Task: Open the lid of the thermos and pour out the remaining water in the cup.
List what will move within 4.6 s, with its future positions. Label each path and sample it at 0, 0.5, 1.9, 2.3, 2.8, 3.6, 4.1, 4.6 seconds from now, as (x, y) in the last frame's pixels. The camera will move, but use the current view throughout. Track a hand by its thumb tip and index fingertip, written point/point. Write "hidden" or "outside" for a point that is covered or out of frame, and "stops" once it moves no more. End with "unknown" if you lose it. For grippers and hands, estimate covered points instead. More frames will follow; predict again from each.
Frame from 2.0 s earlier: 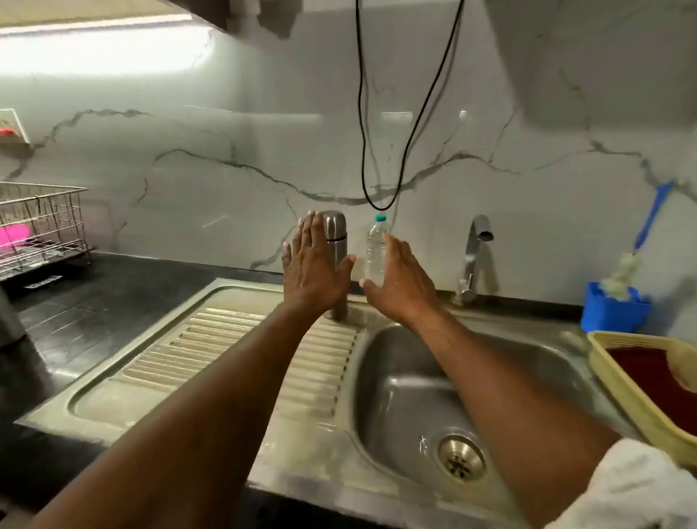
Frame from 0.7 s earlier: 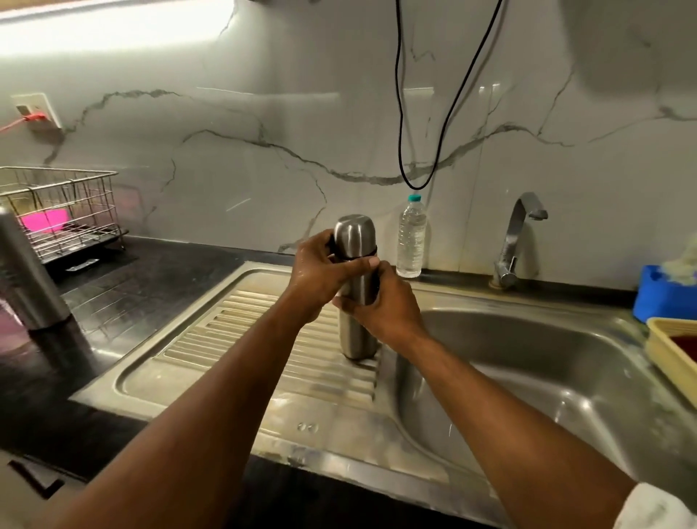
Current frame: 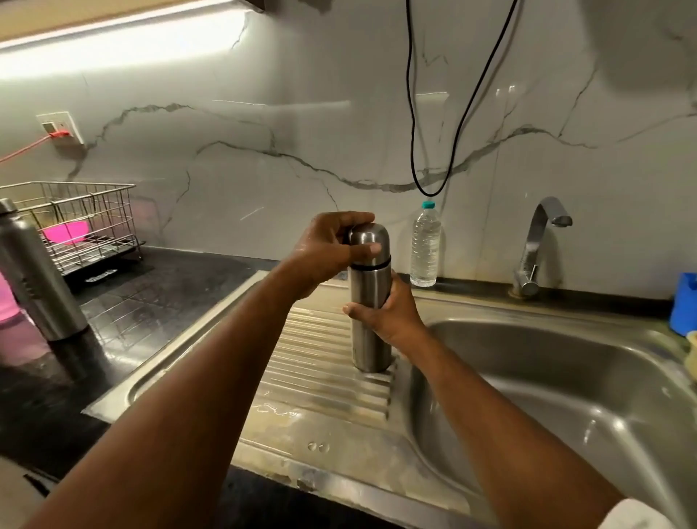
steel thermos cup lid: (369, 244) (361, 226) (313, 373) stops
black thermos stopper: hidden (370, 253) (373, 241) (378, 237) (376, 240) stops
left hand: (377, 253)/(369, 220) (393, 226)/(351, 202) (337, 331)/(305, 299) (394, 243)/(389, 224) (391, 245)/(382, 225) (391, 254)/(376, 217) (377, 249)/(374, 220) (371, 247)/(378, 222)

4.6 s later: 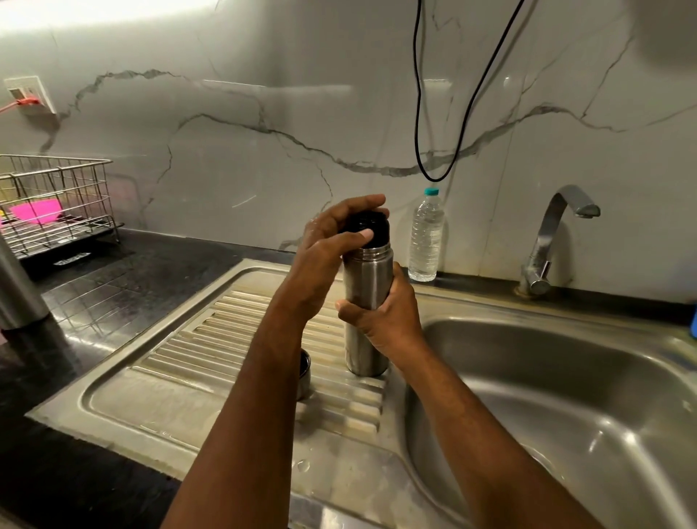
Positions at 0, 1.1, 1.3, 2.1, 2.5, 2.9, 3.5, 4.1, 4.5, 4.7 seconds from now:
stainless steel thermos body: (368, 311) (366, 302) (367, 301) (506, 354) (563, 367) (596, 388) (571, 355) (595, 387) (527, 368) (534, 380)
black thermos stopper: (368, 228) (321, 219) (317, 294) (340, 407) stops
left hand: (366, 234)/(375, 205) (357, 217)/(329, 197) (344, 314)/(308, 277) (363, 425)/(327, 395) (430, 406)/(410, 364) (415, 370)/(410, 359) (417, 380)/(411, 357) (432, 396)/(423, 335) (481, 379)/(469, 314) (498, 375)/(471, 316)
right hand: (335, 302)/(370, 263) (331, 308)/(366, 268) (331, 306)/(367, 268) (469, 367)/(497, 311) (563, 423)/(547, 342) (567, 405)/(540, 377) (555, 386)/(524, 354) (552, 404)/(540, 367) (515, 412)/(534, 354) (505, 401)/(527, 356)

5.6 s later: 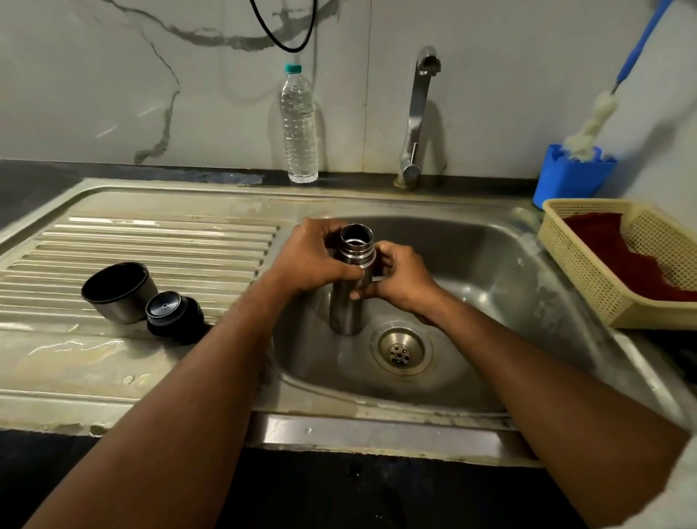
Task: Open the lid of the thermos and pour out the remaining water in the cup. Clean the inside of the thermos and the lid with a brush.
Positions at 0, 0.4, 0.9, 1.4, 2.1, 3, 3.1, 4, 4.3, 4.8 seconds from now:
blue and white bottle brush: (612, 94) (612, 94) (612, 94) (622, 84) (614, 81) outside outside (415, 99) (379, 110) (365, 166)
right hand: (350, 299)/(362, 256) (372, 281)/(369, 243) (514, 148)/(526, 131) (613, 46)/(630, 47) (630, 45)/(621, 44) outside outside (436, 58)/(426, 43) (395, 76)/(375, 67) (360, 126)/(361, 114)

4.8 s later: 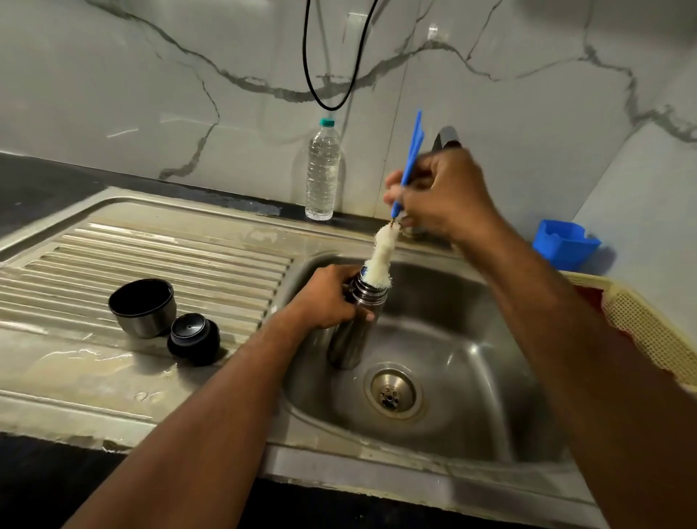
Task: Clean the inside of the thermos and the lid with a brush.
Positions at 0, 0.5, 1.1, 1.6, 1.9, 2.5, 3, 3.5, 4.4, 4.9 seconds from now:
blue and white bottle brush: (391, 222) (391, 228) (370, 275) (389, 266) (398, 271) (400, 274) (401, 272) (391, 301) (400, 290) (400, 291)
left hand: (372, 321)/(372, 281) (368, 317)/(370, 278) (369, 322)/(370, 284) (369, 326)/(374, 288) (373, 331)/(382, 291) (375, 328)/(381, 293) (371, 323)/(379, 282) (372, 334)/(378, 288) (366, 339)/(376, 302) (365, 334)/(379, 299)
right hand: (392, 189)/(393, 179) (411, 152)/(405, 151) (386, 221)/(380, 224) (405, 199)/(404, 200) (414, 204)/(413, 205) (408, 208)/(407, 204) (415, 206)/(416, 204) (409, 253)/(407, 256) (410, 246)/(412, 239) (427, 236)/(424, 239)

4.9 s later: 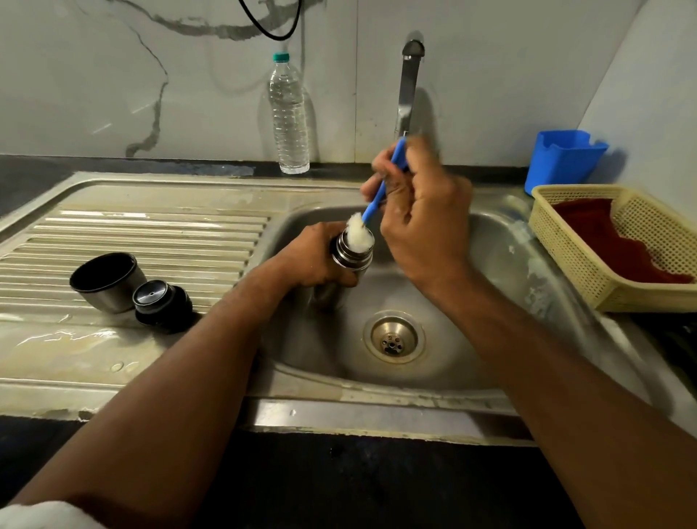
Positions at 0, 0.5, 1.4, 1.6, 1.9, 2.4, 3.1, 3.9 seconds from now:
blue and white bottle brush: (363, 224) (357, 240) (354, 234) (356, 250) (360, 256) (367, 266) (393, 269) (400, 269)
left hand: (351, 283)/(361, 244) (371, 293)/(368, 243) (352, 292)/(364, 249) (356, 300)/(367, 256) (365, 297)/(370, 259) (362, 303)/(376, 271) (364, 301)/(389, 264) (364, 294)/(387, 254)
right hand: (385, 155)/(386, 162) (374, 172)/(375, 177) (360, 169)/(366, 176) (365, 214)/(368, 215) (361, 252)/(376, 248) (385, 258)/(397, 254) (422, 281)/(429, 285) (446, 257)/(467, 264)

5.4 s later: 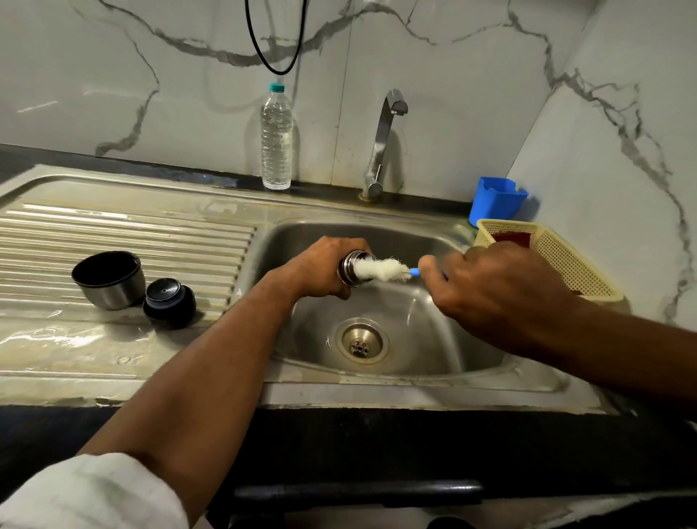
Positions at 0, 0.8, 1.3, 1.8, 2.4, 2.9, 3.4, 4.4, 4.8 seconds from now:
stainless steel thermos body: (333, 270) (335, 269) (340, 261) (335, 260) (344, 261) (356, 267) (342, 266) (331, 261) (333, 258)
blue and white bottle brush: (404, 272) (436, 273) (449, 261) (406, 252) (385, 251) (391, 258) (383, 260) (421, 260) (432, 266)
left hand: (346, 298)/(368, 262) (349, 294)/(366, 257) (354, 291)/(371, 251) (351, 289)/(366, 251) (360, 283)/(374, 244) (371, 295)/(390, 250) (359, 287)/(376, 255) (344, 290)/(357, 251) (346, 288)/(356, 245)
right hand: (459, 256)/(469, 276) (469, 267)/(463, 289) (488, 284)/(486, 284) (456, 252)/(468, 262) (404, 246)/(406, 244) (408, 247)/(416, 246) (399, 262)/(403, 254) (499, 293)/(506, 288) (468, 264)/(485, 266)

